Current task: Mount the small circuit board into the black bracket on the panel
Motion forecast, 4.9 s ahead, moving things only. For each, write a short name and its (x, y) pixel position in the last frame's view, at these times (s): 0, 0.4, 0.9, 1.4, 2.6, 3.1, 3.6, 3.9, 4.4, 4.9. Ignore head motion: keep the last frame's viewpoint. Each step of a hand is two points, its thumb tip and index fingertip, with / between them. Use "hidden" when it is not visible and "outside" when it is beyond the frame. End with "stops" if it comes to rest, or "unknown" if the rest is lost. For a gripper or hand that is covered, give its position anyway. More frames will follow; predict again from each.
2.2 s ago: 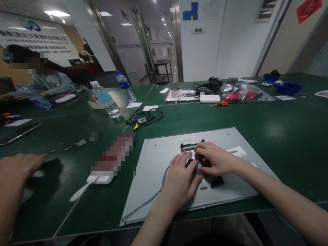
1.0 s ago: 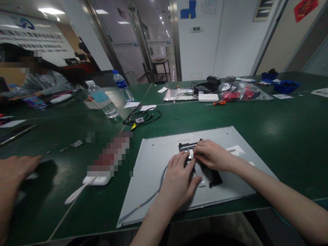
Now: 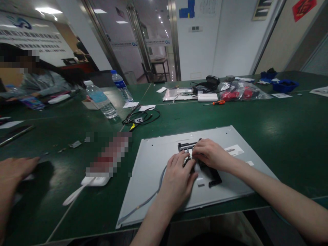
left hand: (194, 173)/(197, 163) (194, 173)/(198, 168) (198, 175)/(200, 178) (201, 178)/(203, 177) (202, 183)/(203, 180) (203, 186)/(203, 182) (200, 180)/(201, 177) stops
right hand: (196, 156)/(194, 158) (196, 155)/(194, 157) (195, 155)/(194, 159) (195, 156)/(194, 158) (200, 169)/(192, 158) (199, 171)/(188, 155) (197, 168)/(189, 154) (197, 160)/(193, 156) stops

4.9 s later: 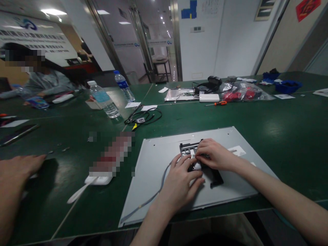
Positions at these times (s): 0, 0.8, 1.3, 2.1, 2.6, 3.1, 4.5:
left hand: (203, 180)/(205, 177) (203, 179)/(204, 178) (198, 175)/(201, 164) (198, 173)/(202, 166) (198, 173)/(202, 166) (198, 174)/(202, 167) (191, 172)/(200, 169)

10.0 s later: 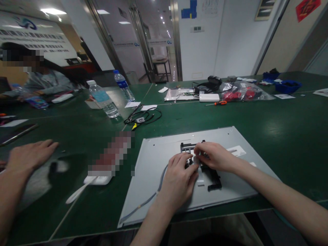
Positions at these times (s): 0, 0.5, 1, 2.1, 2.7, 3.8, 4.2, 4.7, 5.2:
left hand: (195, 174)/(201, 169) (194, 173)/(198, 165) (194, 173)/(199, 163) (194, 174)/(198, 164) (195, 174)/(198, 163) stops
right hand: (200, 157)/(196, 155) (201, 156)/(195, 154) (199, 157)/(194, 154) (200, 157)/(194, 154) (202, 156)/(195, 158) (201, 172)/(196, 161) (201, 175)/(195, 160) (201, 173)/(196, 160) (200, 173)/(197, 160)

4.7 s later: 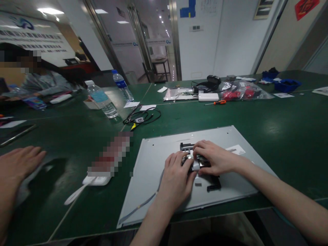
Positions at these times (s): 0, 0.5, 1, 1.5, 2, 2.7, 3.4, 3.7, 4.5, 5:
left hand: (194, 172)/(196, 161) (195, 172)/(197, 160) (195, 174)/(197, 159) (195, 173)/(197, 160) (195, 174)/(197, 160) (195, 175)/(196, 166) (195, 175)/(197, 170) (195, 176)/(196, 174) (197, 176)/(198, 162) (198, 178)/(198, 159)
right hand: (201, 173)/(195, 160) (199, 172)/(196, 160) (199, 167)/(195, 160) (200, 167)/(195, 160) (200, 167)/(195, 160) (199, 165)/(196, 161) (199, 167)/(196, 164) (199, 171)/(195, 161) stops

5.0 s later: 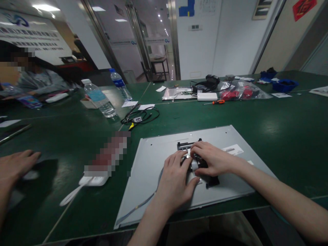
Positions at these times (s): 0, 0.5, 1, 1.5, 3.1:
left hand: (196, 178)/(197, 159) (197, 179)/(197, 159) (196, 178)/(196, 158) (197, 179)/(196, 158) (146, 185)/(146, 175)
right hand: (198, 173)/(192, 159) (198, 169)/(193, 158) (198, 169)/(192, 158) (197, 171)/(195, 160) outside/(157, 220)

